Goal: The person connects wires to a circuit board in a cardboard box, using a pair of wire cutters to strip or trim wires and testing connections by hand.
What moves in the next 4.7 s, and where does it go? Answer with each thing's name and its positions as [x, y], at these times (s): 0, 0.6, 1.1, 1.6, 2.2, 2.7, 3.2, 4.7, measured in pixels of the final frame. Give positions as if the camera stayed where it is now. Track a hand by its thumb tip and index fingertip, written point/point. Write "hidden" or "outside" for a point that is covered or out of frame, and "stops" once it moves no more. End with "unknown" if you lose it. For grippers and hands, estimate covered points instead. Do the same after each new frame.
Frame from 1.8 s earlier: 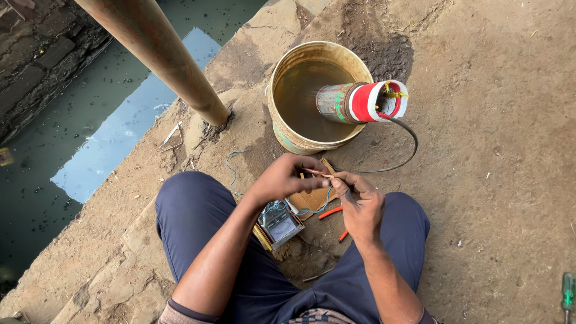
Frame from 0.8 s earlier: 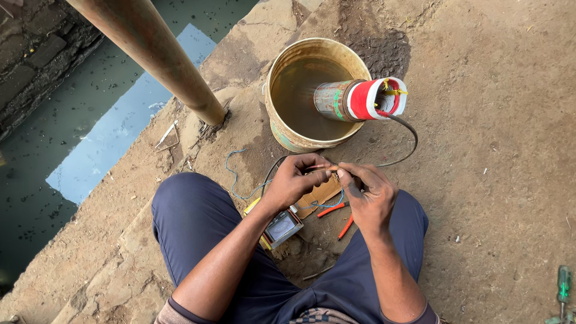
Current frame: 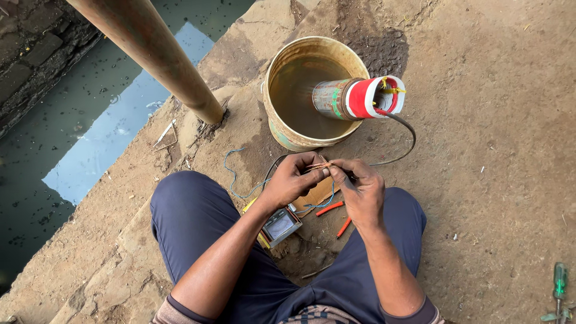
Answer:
short blue wire: [328, 201] [323, 205] [322, 205] [320, 190] [322, 190] [303, 193] [303, 201] [322, 187]
left hand: [328, 171]/[323, 176] [332, 175]/[333, 171] [331, 176]/[329, 174] [326, 159]/[327, 163] [329, 172]/[325, 181] [325, 187]/[317, 185] [327, 189]/[327, 184] [323, 186]/[316, 183]
right hand: [334, 170]/[334, 163] [330, 177]/[337, 175] [336, 179]/[340, 174] [338, 190]/[340, 179] [337, 189]/[341, 183] [335, 185]/[335, 178] [338, 188]/[341, 179] [330, 184]/[333, 179]

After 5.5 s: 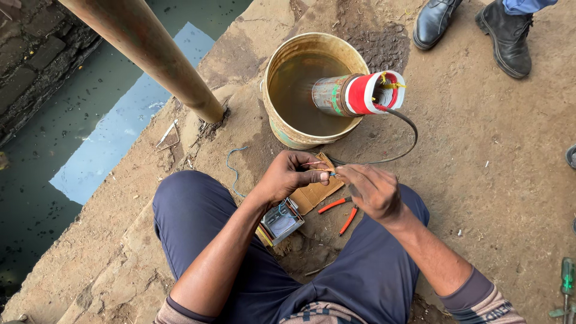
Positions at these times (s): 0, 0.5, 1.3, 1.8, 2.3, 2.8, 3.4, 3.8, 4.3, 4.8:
black pump cable with stripped ends: [382, 162] [381, 159] [384, 160] [374, 160] [376, 158] [378, 158] [375, 151] [375, 155] [375, 171] [362, 160]
short blue wire: [331, 175] [314, 175] [327, 170] [297, 175] [263, 182] [261, 190] [248, 187] [251, 184] [275, 213] hidden
left hand: [326, 176]/[326, 171] [320, 163]/[324, 162] [321, 169]/[311, 163] [291, 141]/[288, 147] [257, 163]/[258, 170] [264, 176]/[263, 183] [248, 174]/[244, 184] [253, 171]/[248, 181] [267, 213]/[264, 217] [266, 222]/[265, 223]
right hand: [348, 178]/[341, 167] [338, 171]/[341, 165] [332, 170]/[337, 169] [308, 181]/[310, 178] [262, 169]/[255, 166] [253, 156]/[259, 153] [259, 145]/[258, 138] [254, 148]/[257, 140] [298, 174]/[298, 165] [246, 143]/[247, 132]

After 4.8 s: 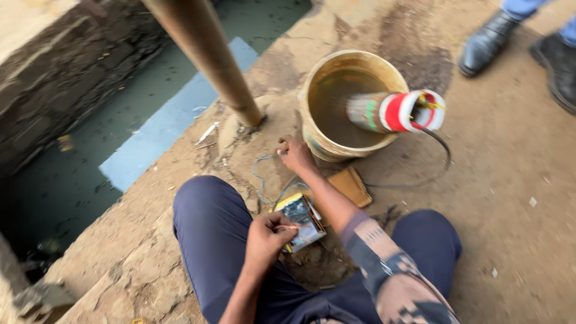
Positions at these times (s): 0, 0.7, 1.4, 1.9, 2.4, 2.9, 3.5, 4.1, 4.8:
black pump cable with stripped ends: [396, 185] [392, 183] [408, 209] [397, 206] [403, 213] [405, 211] [409, 211] [409, 215] [404, 210]
short blue wire: hidden hidden [310, 231] [316, 225] [324, 232] [324, 233] [325, 229] [325, 234] [313, 228]
bent blue wire: [258, 176] [257, 180] [349, 263] [329, 281] [338, 266] [336, 262] [340, 260] [342, 270] [350, 262]
left hand: [292, 232]/[291, 233] [283, 224]/[281, 224] [302, 218]/[301, 220] [308, 213]/[304, 216] [319, 219]/[313, 223] [317, 218]/[313, 220] [316, 216]/[312, 219] [318, 218]/[315, 222] [304, 212]/[302, 215]
right hand: [280, 152]/[282, 141] [275, 167]/[276, 161] [371, 235]/[368, 227] [337, 261]/[330, 245] [341, 239]/[337, 227] [341, 234]/[335, 232] [345, 235]/[344, 226] [341, 239]/[338, 234] [338, 234]/[342, 227]

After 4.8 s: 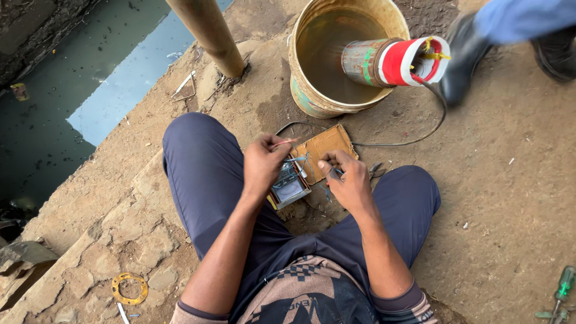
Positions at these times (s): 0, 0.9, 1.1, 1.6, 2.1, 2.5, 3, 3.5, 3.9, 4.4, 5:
short blue wire: [295, 159] [290, 154] [284, 154] [291, 154] [292, 152] [294, 153] [296, 153] [294, 173] [287, 179] [287, 180] [296, 199]
bent blue wire: [328, 192] hidden hidden hidden [308, 194] [311, 190] [309, 187] [307, 189] [311, 188] [324, 191] [321, 198]
left hand: [288, 142]/[286, 146] [281, 139]/[276, 146] [281, 138]/[277, 145] [284, 139]/[280, 144] [285, 138]/[282, 142] [287, 138]/[283, 142] [291, 138]/[288, 140] [302, 143]/[291, 152] [309, 159]/[299, 144] [307, 160]/[304, 140] [327, 173]/[332, 169]
right hand: [319, 164]/[324, 159] [291, 182]/[286, 161] [292, 186]/[285, 163] [270, 189]/[268, 185] [311, 168]/[309, 166] [309, 164]/[313, 152] [311, 154]/[312, 150] [300, 161]/[300, 163] [310, 162]/[309, 162] [334, 164]/[330, 164] [335, 175]/[328, 175]

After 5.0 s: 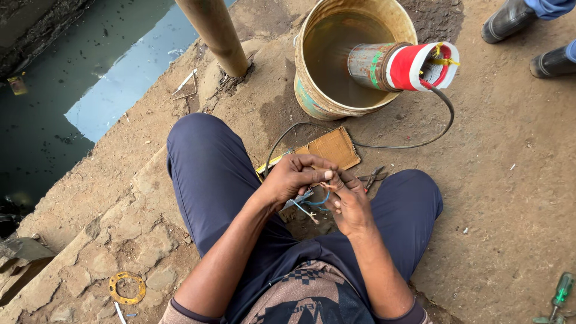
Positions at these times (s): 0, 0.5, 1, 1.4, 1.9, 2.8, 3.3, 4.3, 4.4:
bent blue wire: [322, 199] [326, 187] [324, 184] [324, 187] [321, 181] [314, 175] [312, 169] [323, 155] [323, 151]
left hand: [328, 175]/[333, 170] [319, 168]/[320, 168] [321, 172]/[322, 170] [318, 168]/[319, 167] [317, 165]/[320, 167] [312, 163]/[310, 161] [310, 158]/[306, 153] [316, 168]/[313, 150] [315, 166]/[313, 163]
right hand: [336, 175]/[328, 175] [347, 179]/[338, 169] [327, 176]/[328, 170] [327, 176]/[325, 166] [324, 170]/[329, 160] [320, 166]/[321, 156] [329, 164]/[322, 149] [324, 155]/[321, 152] [324, 154]/[321, 150]

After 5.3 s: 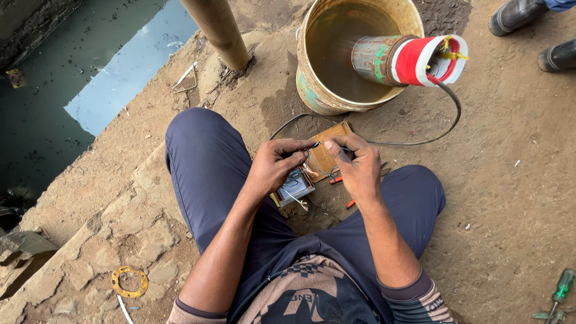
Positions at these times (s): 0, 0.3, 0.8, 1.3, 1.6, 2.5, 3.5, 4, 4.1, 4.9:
black pump cable with stripped ends: [394, 144] [392, 143] [383, 144] [380, 146] [377, 143] [372, 143] [374, 142] [375, 143] [376, 144] [398, 144]
short blue wire: [290, 193] [288, 192] [268, 176] [264, 176] [266, 176] [261, 175] [261, 175] [262, 175] [262, 176] [287, 185]
bent blue wire: [310, 148] [305, 149] [251, 123] [248, 121] [248, 120] [247, 121] [245, 119] [247, 120] [248, 120] [296, 132]
left hand: [306, 156]/[314, 144] [300, 155]/[308, 143] [250, 129]/[251, 118] [248, 126]/[249, 115] [249, 126]/[250, 115] [247, 128]/[249, 116] [245, 127]/[247, 116] [248, 127]/[251, 117] [249, 127]/[251, 118] [295, 139]/[298, 127]
right hand: [327, 143]/[329, 143] [328, 144]/[334, 143] [286, 170]/[289, 158] [288, 166]/[289, 167] [282, 157]/[279, 157] [262, 168]/[266, 165] [264, 170]/[263, 163] [276, 175]/[256, 167] [273, 181]/[260, 169] [318, 134]/[318, 124]

